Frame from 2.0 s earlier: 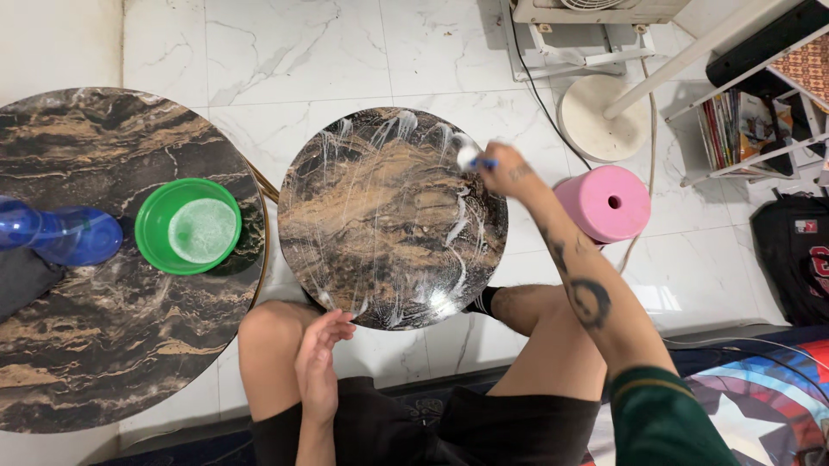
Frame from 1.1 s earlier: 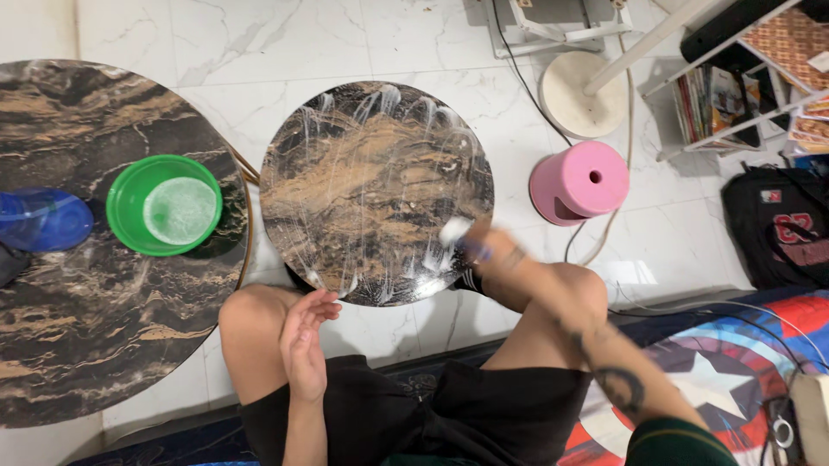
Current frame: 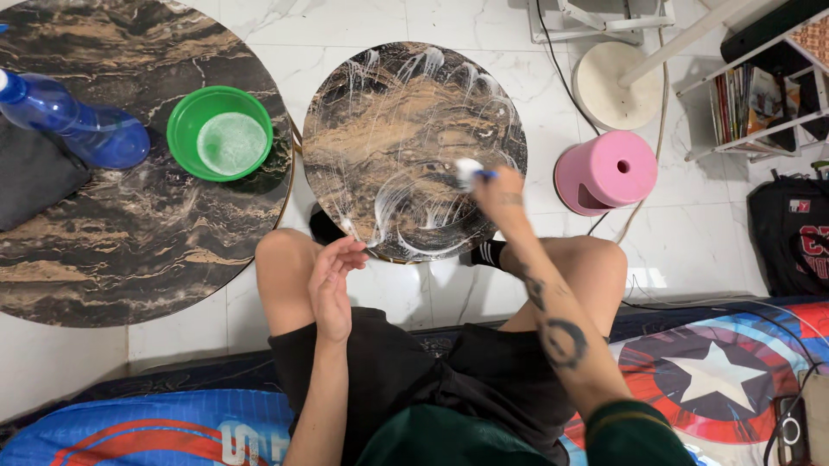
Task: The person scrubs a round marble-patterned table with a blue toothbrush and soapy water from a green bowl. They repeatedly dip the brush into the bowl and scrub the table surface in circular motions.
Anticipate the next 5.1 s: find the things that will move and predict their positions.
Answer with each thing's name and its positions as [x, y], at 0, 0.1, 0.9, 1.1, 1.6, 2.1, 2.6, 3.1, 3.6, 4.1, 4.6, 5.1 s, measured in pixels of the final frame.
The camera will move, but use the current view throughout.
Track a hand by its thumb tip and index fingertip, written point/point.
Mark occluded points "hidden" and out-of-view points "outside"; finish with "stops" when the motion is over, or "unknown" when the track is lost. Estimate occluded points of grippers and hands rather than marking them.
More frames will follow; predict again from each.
blue brush with white bristles: [477, 173] [495, 197] [459, 180] [359, 204] [441, 197] [369, 78] [368, 146] [410, 183] [441, 77] [458, 156] [468, 216] [512, 118]
right hand: [473, 177]/[476, 182] [486, 199]/[489, 204] [455, 186]/[456, 186] [371, 206]/[367, 201] [440, 197]/[441, 195] [368, 87]/[369, 83] [378, 155]/[372, 152] [420, 181]/[414, 181] [443, 82]/[442, 87] [463, 157]/[458, 157] [476, 213]/[472, 211] [514, 125]/[510, 124]

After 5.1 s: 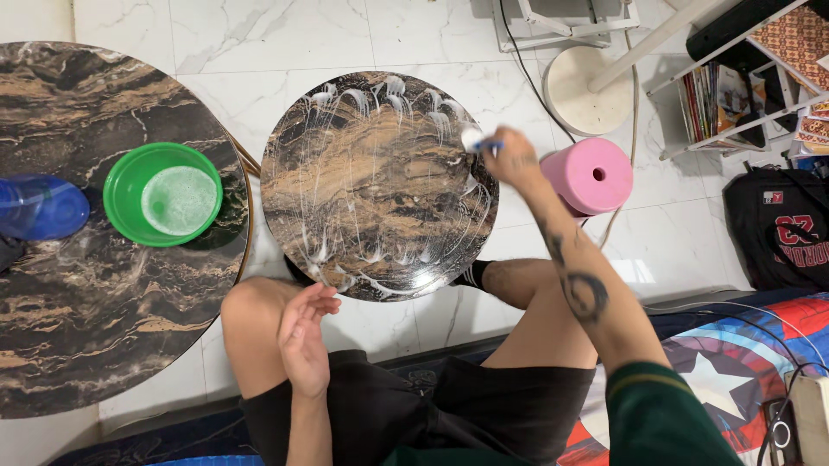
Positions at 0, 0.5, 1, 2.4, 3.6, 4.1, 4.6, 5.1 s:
blue brush with white bristles: [482, 144] [487, 172] [443, 268] [451, 224] [386, 260] [365, 155] [385, 147] [331, 162]
left hand: [300, 327]/[317, 286] [300, 328]/[317, 289] [294, 330]/[312, 289] [275, 352]/[301, 308] [272, 358]/[301, 311] [271, 358]/[298, 312] [273, 352]/[302, 306] [274, 346]/[306, 302]
right hand: [484, 150]/[480, 150] [490, 179]/[486, 178] [449, 273]/[444, 266] [443, 228]/[446, 225] [386, 261]/[374, 254] [369, 169]/[371, 170] [388, 156]/[386, 157] [336, 169]/[338, 174]

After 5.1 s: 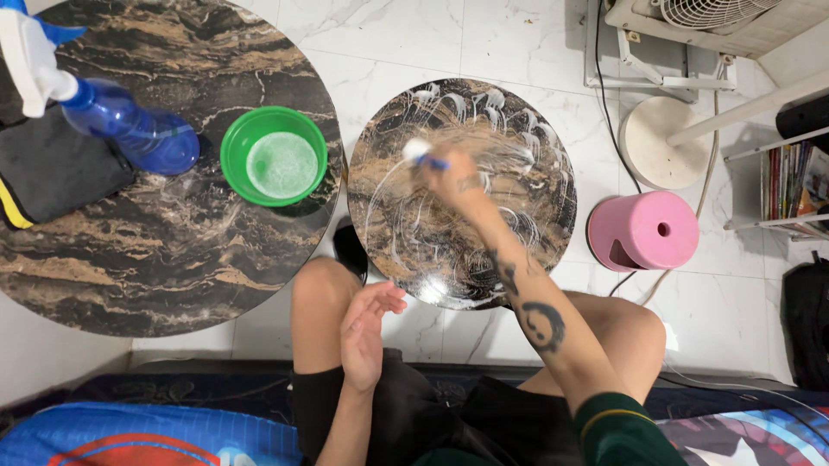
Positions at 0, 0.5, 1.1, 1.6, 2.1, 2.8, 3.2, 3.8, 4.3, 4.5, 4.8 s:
blue brush with white bristles: [426, 157] [444, 110] [432, 107] [502, 208] [447, 217] [453, 261] [518, 138] [490, 108] [435, 125] [504, 103] [554, 201]
right hand: [430, 164]/[429, 170] [444, 117]/[443, 119] [432, 114]/[427, 108] [503, 212]/[495, 208] [457, 220]/[452, 221] [460, 263]/[453, 260] [509, 144]/[507, 145] [482, 111]/[480, 116] [439, 130]/[433, 131] [501, 105]/[500, 104] [559, 201]/[551, 198]

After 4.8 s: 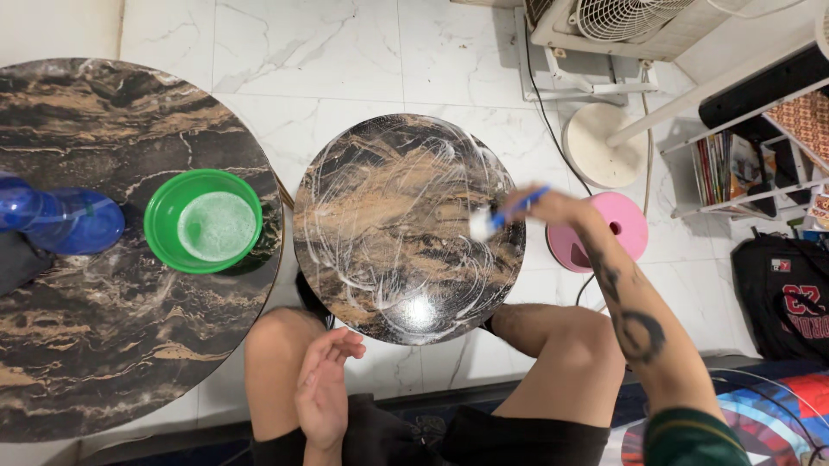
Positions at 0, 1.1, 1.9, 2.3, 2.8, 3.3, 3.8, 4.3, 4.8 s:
blue brush with white bristles: [504, 214] [482, 142] [505, 245] [431, 295] [413, 286] [421, 252] [461, 249] [488, 279] [493, 276]
left hand: [313, 374]/[343, 330] [323, 366]/[345, 327] [318, 365]/[342, 325] [326, 375]/[352, 333] [337, 381]/[356, 342] [336, 380]/[355, 344] [336, 374]/[355, 342] [326, 373]/[347, 337] [305, 382]/[328, 340]
right hand: [508, 213]/[500, 210] [485, 150]/[483, 146] [508, 247]/[506, 246] [440, 288]/[441, 287] [419, 286]/[419, 280] [424, 256]/[421, 249] [459, 251]/[455, 247] [487, 284]/[485, 279] [489, 282]/[488, 275]

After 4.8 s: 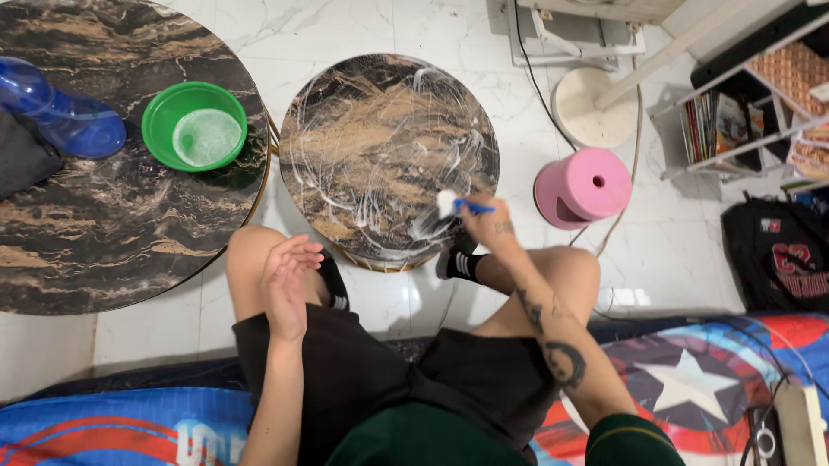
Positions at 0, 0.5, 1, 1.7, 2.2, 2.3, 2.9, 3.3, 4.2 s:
blue brush with white bristles: [462, 205] [458, 215] [465, 224] [450, 242] [461, 233] [436, 245] [390, 258] [399, 236] [346, 190]
left hand: [279, 264]/[303, 238] [350, 300]/[359, 268] [347, 297]/[356, 268] [335, 239]/[344, 218] [326, 249]/[338, 228] [324, 251]/[336, 230] [291, 273]/[302, 244] [267, 288]/[278, 257] [263, 298]/[272, 266]
right hand: [458, 209]/[459, 205] [452, 220]/[454, 216] [460, 225]/[464, 220] [445, 243]/[448, 238] [454, 236]/[457, 232] [433, 248]/[436, 243] [390, 260]/[392, 256] [389, 237]/[393, 236] [343, 197]/[346, 195]

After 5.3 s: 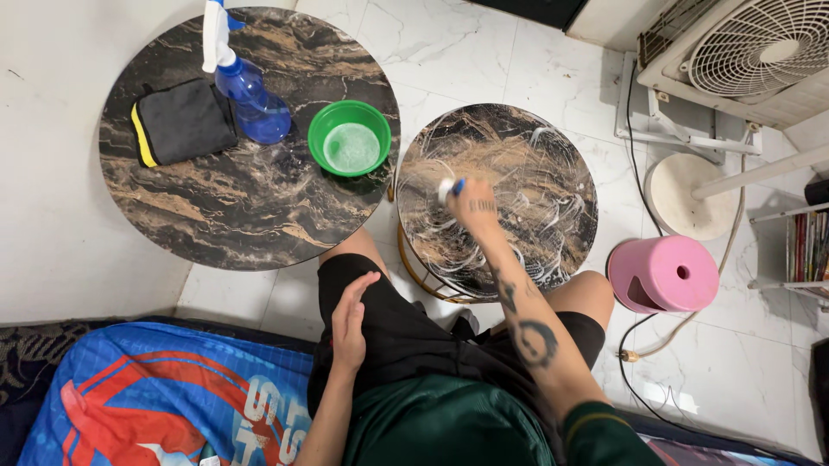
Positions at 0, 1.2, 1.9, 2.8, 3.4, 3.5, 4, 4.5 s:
blue brush with white bristles: [453, 189] [480, 241] [554, 258] [474, 260] [488, 241] [521, 241] [504, 278] [544, 255]
left hand: [360, 300]/[370, 275] [403, 301]/[414, 278] [414, 295]/[426, 273] [424, 275]/[430, 246] [412, 273]/[419, 245] [411, 274]/[417, 245] [412, 279]/[420, 251] [427, 276]/[436, 249]
right hand: [447, 192]/[450, 191] [482, 245]/[480, 241] [549, 256]/[551, 256] [478, 261]/[479, 260] [492, 245]/[489, 246] [518, 244]/[518, 246] [505, 280]/[508, 276] [548, 256]/[549, 259]

